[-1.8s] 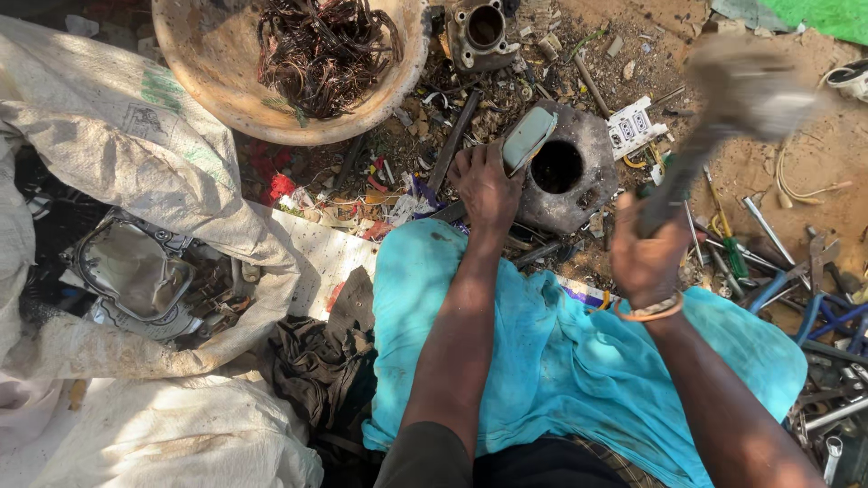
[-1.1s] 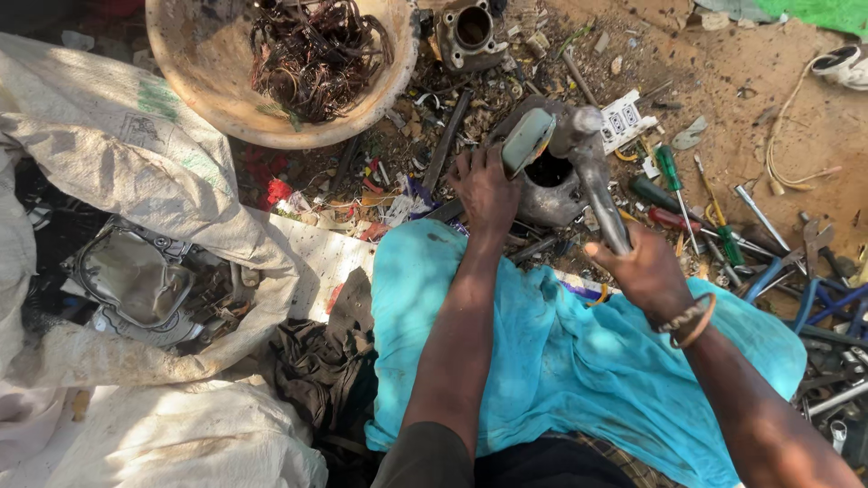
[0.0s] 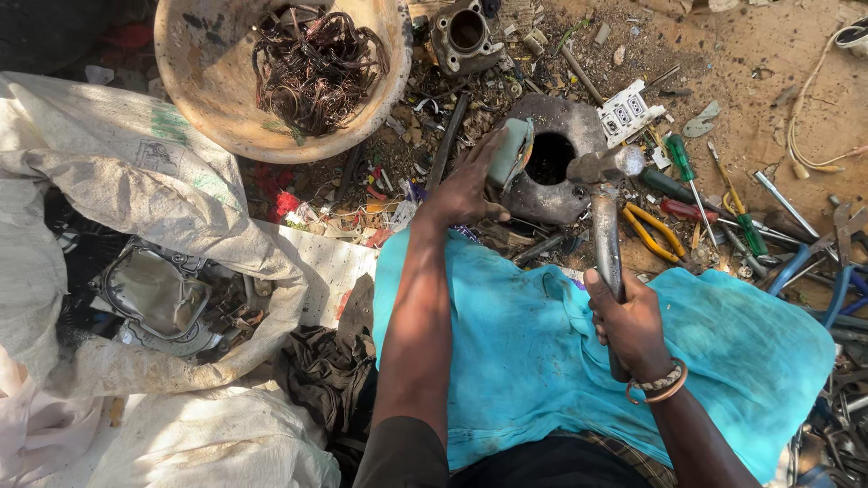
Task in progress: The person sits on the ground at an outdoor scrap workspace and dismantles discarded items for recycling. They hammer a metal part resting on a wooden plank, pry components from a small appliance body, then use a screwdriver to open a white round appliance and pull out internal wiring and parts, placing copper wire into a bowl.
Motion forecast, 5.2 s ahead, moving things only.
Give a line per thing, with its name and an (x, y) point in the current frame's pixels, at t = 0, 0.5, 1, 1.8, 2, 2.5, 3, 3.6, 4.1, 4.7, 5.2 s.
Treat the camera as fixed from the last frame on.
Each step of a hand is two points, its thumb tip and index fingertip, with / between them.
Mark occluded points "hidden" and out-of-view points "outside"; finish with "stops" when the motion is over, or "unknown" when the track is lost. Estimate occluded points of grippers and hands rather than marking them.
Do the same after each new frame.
metal hammer: (606, 237) (641, 203) (587, 196) (603, 187) (552, 201) (603, 287) (608, 310) (600, 303) stops
grey-green metal ballast casing: (509, 153) (514, 155) (513, 154) (517, 163) (513, 160) (510, 164) (461, 154) (258, 190) (83, 288) (51, 312) (52, 314)
left hand: (502, 221)/(502, 130) (515, 202)/(498, 115) (512, 206)/(491, 123) (516, 209)/(501, 126) (522, 209)/(502, 127) (531, 189)/(482, 125) (447, 149)/(448, 132) (219, 196)/(193, 168) (89, 318)/(52, 276) (56, 334)/(20, 309) (95, 300)/outside
right hand: (588, 278)/(593, 293) (626, 264)/(625, 275) (575, 237)/(585, 252) (587, 251)/(599, 252) (556, 235)/(573, 243) (598, 310)/(589, 331) (584, 321)/(583, 323) (589, 307)/(592, 311) stops

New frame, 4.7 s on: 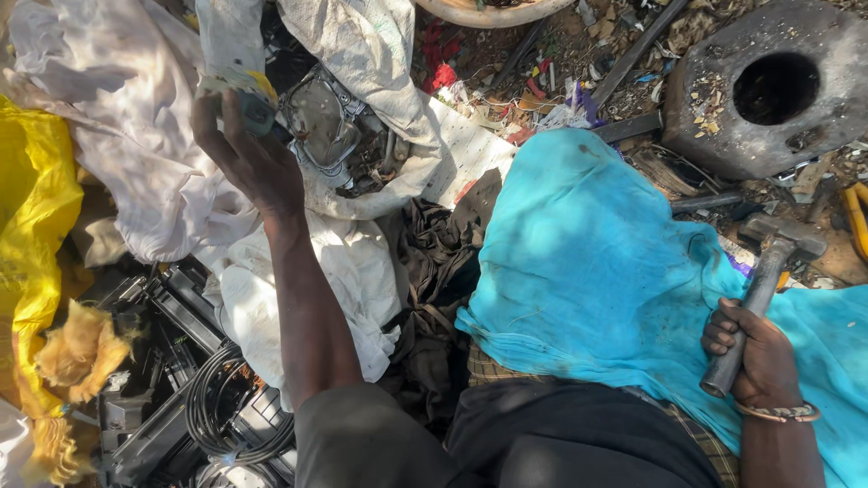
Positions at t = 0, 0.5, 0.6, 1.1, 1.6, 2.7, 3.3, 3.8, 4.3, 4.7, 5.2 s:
metal hammer: (757, 296) (757, 294) (753, 295) (755, 293) (750, 295) (699, 307) stops
grey-green metal ballast casing: (252, 108) (252, 111) (260, 115) (284, 107) (267, 110) (443, 94) (752, 154) (756, 164) (734, 198) (745, 197) (761, 225)
thin metal cover plate: hidden hidden hidden hidden hidden (462, 72) (759, 167) (794, 132) (791, 125) (796, 136) (814, 140)
left hand: (251, 129)/(235, 95) (281, 112)/(216, 104) (265, 112)/(212, 104) (266, 96)/(243, 90) (289, 130)/(282, 111) (412, 89)/(407, 63) (748, 125)/(764, 139) (768, 132)/(777, 131) (762, 176)/(755, 169) (732, 140)/(778, 155) (758, 157)/(796, 197)
right hand: (724, 304)/(728, 307) (729, 305)/(727, 302) (726, 306)/(725, 300) (735, 303)/(728, 292) (729, 306)/(724, 296) (758, 297)/(767, 281) (719, 210)/(775, 158) (839, 144)/(824, 124) (841, 92)/(843, 89) (826, 131)/(838, 117) (854, 100)/outside

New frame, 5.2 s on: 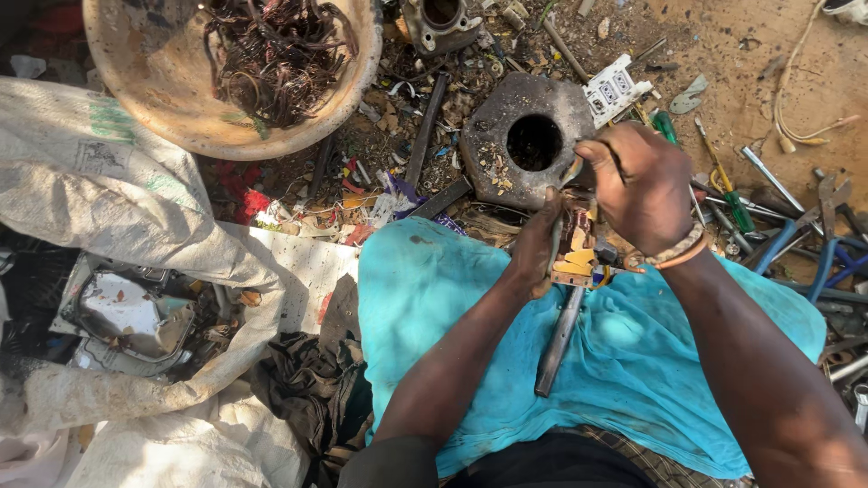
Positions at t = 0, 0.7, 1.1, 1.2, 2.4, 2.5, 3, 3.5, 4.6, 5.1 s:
grey-green metal ballast casing: (574, 239) (548, 216) (535, 188) (530, 178) (535, 204) (532, 204) (466, 190) (448, 190) (502, 176) (512, 170)
thin metal cover plate: (575, 169) (659, 131) (251, 223) (62, 317) stops
green-handled screwdriver with yellow shaft: (724, 179) (724, 179) (724, 179) (724, 179) (724, 179) (724, 179) (724, 179) (724, 179) (578, 244) (567, 224)
left hand: (547, 189)/(585, 209) (517, 180)/(556, 189) (494, 146)/(536, 143) (484, 146)/(528, 137) (493, 160)/(546, 163) (490, 162)/(544, 162) (420, 167)/(458, 150) (410, 168)/(443, 151) (457, 145)/(503, 134) (468, 140)/(513, 128)
right hand: (584, 146)/(596, 149) (729, 104)/(715, 114) (447, 190)/(447, 161) (498, 172)/(503, 157) (554, 241)/(568, 229) (551, 246)/(568, 234) (555, 256)/(566, 244) (691, 221)/(695, 214) (588, 259)/(588, 231) (585, 258)/(564, 203)

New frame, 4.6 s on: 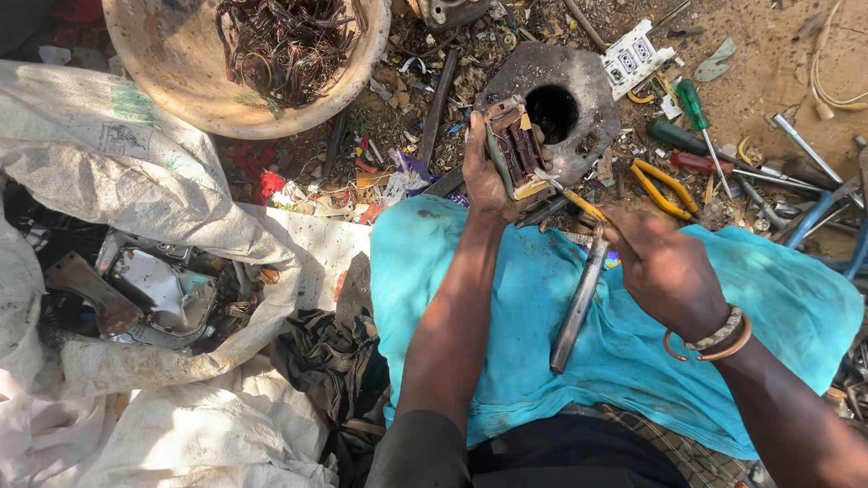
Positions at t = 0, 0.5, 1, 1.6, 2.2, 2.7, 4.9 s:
grey-green metal ballast casing: (517, 149) (521, 144) (521, 142) (493, 164) (501, 160) (498, 166) (81, 291)
green-handled screwdriver with yellow shaft: (597, 214) (585, 193) (568, 185) (572, 220) (566, 208) (569, 213) (716, 215)
left hand: (470, 118)/(517, 106) (482, 113)/(528, 98) (482, 112)/(534, 101) (447, 137)/(489, 115) (457, 130)/(507, 115) (456, 140)/(506, 124) (284, 299)/(269, 292)
right hand: (607, 231)/(607, 202) (605, 230)/(581, 173) (595, 221)/(563, 167) (579, 250)/(544, 197) (585, 239)/(541, 183) (578, 238)/(533, 189) (714, 194)/(722, 172)

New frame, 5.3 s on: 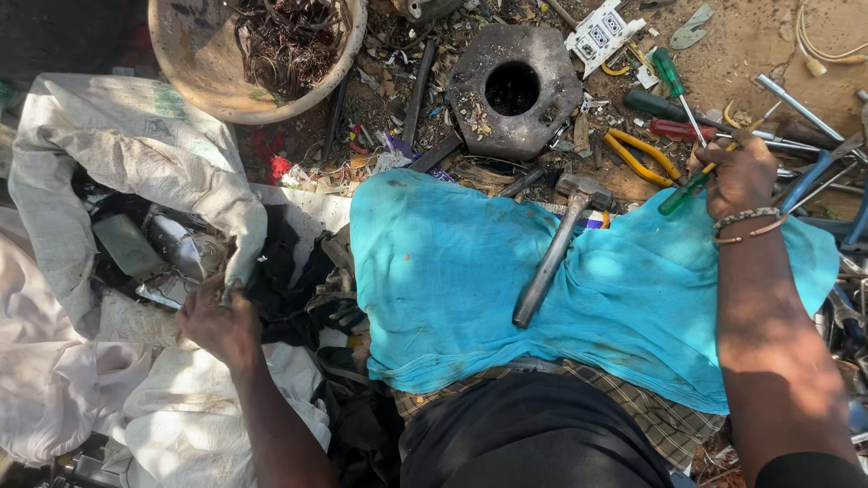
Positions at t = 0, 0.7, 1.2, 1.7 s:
left hand: (228, 286)/(214, 280) (458, 392)/(457, 362) (417, 378)/(422, 366) (310, 372)/(326, 350)
right hand: (711, 138)/(725, 119) (704, 128)/(716, 113) (708, 124)/(717, 107) (702, 132)/(707, 115)

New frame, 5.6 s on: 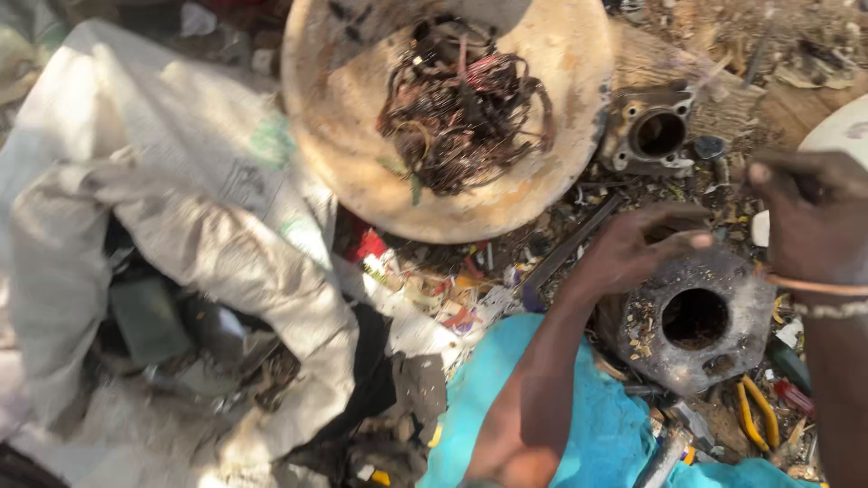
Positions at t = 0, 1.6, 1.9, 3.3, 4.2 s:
white round appliance: (841, 136) hidden outside (815, 418) (805, 416)
left hand: (703, 243)/(703, 226) outside/(273, 470) (589, 391)/(600, 375) (773, 381)/(725, 286) (755, 341)/(739, 271)

